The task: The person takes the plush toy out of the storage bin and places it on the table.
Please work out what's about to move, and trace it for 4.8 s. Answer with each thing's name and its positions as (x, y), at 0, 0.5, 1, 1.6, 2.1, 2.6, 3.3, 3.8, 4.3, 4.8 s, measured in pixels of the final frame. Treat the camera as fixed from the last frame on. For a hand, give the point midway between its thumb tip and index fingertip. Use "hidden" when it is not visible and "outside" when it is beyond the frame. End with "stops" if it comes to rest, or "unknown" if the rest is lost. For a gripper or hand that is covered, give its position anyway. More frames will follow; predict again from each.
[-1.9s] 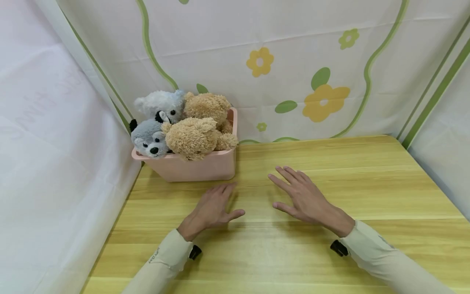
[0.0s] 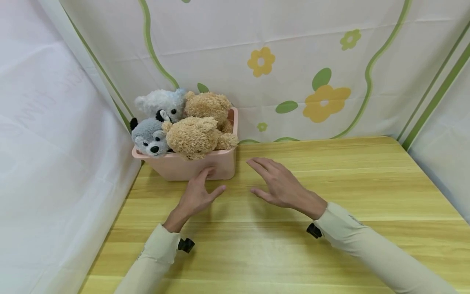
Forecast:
left hand: (220, 178) (214, 172) (206, 166) (197, 162) (190, 161) (185, 159) (180, 154) stops
right hand: (249, 176) (243, 174) (239, 172) (235, 169) (232, 162) (226, 154) (220, 142) (215, 138) (215, 136) (211, 132)

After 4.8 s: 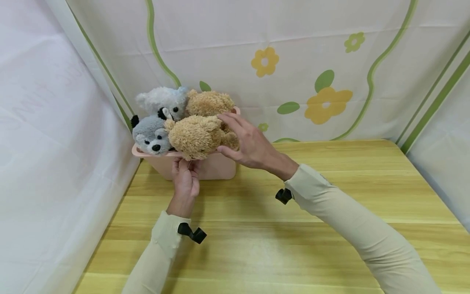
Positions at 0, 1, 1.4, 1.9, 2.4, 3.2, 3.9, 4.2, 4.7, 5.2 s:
light tan teddy bear: (201, 136) (196, 137) (194, 139) (193, 139) stops
right hand: (216, 131) (199, 129) (191, 131) (190, 132) (188, 132) stops

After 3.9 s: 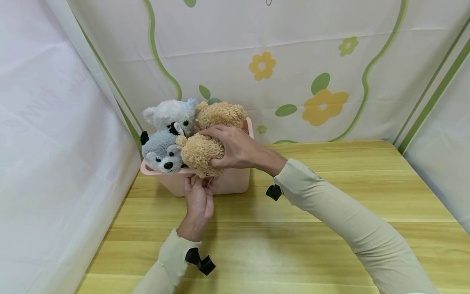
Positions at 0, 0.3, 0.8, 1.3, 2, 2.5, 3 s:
right hand: (204, 148) (204, 147) (204, 146) (205, 146) (207, 145) (208, 142) (205, 136)

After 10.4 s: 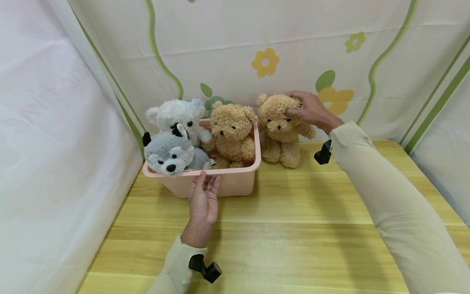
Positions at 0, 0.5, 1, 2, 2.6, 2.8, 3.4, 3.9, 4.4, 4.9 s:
right hand: (285, 101) (282, 103) (284, 101) (290, 100) (292, 100) (293, 100) (292, 98) (277, 89) (251, 94) (236, 103)

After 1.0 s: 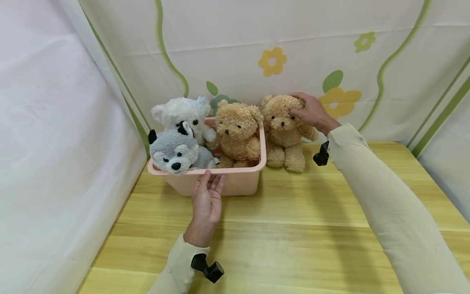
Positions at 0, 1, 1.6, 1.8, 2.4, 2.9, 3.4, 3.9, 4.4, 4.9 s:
right hand: (290, 101) (297, 100) (299, 99) (300, 100) (299, 98) (284, 88) (258, 93) (242, 102) (237, 107) (235, 110)

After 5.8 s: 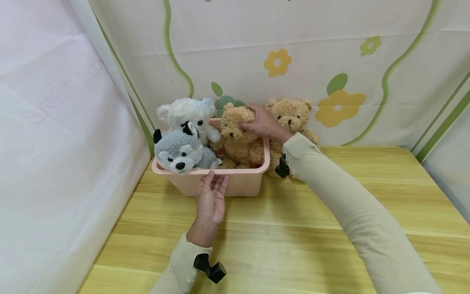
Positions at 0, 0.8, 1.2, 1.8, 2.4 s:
right hand: (241, 114) (242, 114) (242, 113) (240, 108) (241, 99)

